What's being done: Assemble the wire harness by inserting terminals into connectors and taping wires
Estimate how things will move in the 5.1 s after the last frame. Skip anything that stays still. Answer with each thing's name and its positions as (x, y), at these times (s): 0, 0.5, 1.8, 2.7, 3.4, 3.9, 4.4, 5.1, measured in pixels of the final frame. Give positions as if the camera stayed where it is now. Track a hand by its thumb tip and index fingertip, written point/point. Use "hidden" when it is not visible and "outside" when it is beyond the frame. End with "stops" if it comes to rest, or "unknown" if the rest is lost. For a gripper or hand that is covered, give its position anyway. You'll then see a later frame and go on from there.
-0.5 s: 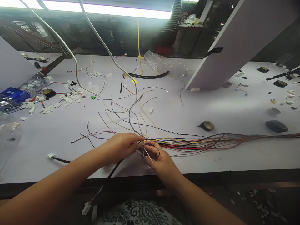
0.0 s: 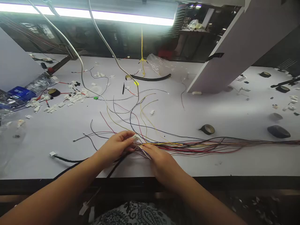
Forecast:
white multi-pin connector: (136, 138) (55, 128) (55, 152) (57, 157) (64, 156) (58, 157) (55, 162) (62, 161)
multicolored wire harness: (169, 148) (152, 149) (120, 148) (108, 147) (118, 147) (129, 151) (95, 161) (116, 150)
left hand: (134, 139)/(136, 138) (69, 131)/(63, 120) (49, 150)/(61, 143) (52, 156)/(61, 151) (60, 158)/(65, 153) (54, 156)/(62, 153) (52, 162)/(59, 155) (57, 164)/(64, 157)
right hand: (153, 157)/(140, 147) (157, 150)/(151, 149) (99, 124)/(100, 126) (67, 153)/(73, 156) (67, 159)/(68, 160) (110, 120)/(106, 117) (65, 154)/(63, 157) (66, 159)/(73, 162)

